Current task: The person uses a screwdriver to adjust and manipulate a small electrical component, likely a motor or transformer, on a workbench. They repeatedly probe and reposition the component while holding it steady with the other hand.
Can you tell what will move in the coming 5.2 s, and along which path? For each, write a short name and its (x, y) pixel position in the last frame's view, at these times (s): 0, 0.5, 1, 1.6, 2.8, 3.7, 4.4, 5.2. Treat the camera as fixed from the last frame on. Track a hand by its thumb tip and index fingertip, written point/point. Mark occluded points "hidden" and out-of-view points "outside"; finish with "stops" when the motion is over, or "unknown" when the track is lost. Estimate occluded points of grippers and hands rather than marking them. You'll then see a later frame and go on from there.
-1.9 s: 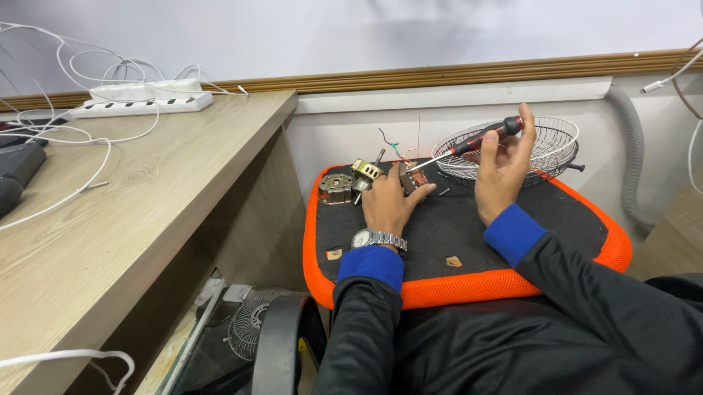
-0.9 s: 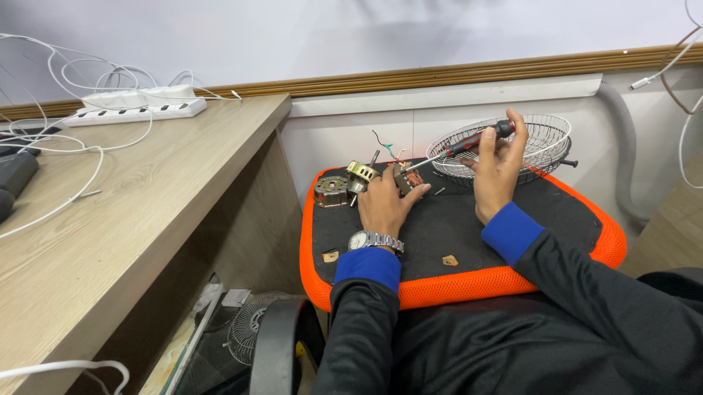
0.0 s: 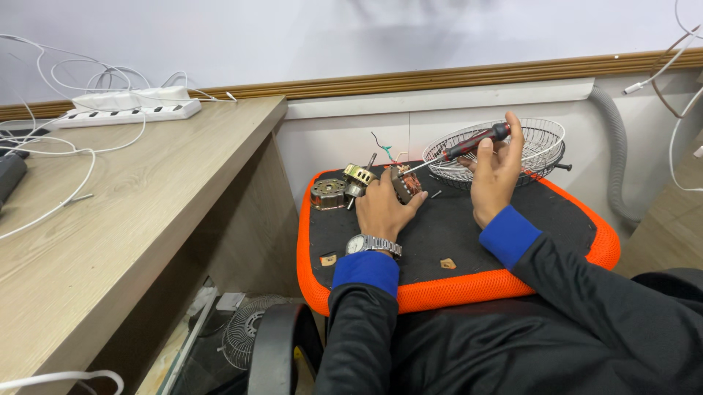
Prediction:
left hand: (425, 195)/(388, 171) (426, 196)/(387, 173) (426, 195)/(387, 172) (426, 195)/(387, 171) (401, 182)/(387, 169) (416, 202)/(396, 164) stops

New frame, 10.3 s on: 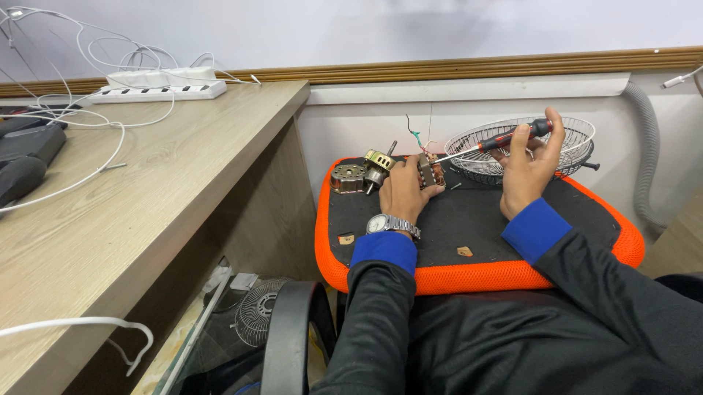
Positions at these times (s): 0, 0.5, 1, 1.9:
red and black screwdriver: (491, 144) (487, 144) (479, 147) (466, 149)
right hand: (524, 130)/(548, 111) (523, 132)/(544, 109) (506, 135)/(529, 107) (474, 148)/(507, 108)

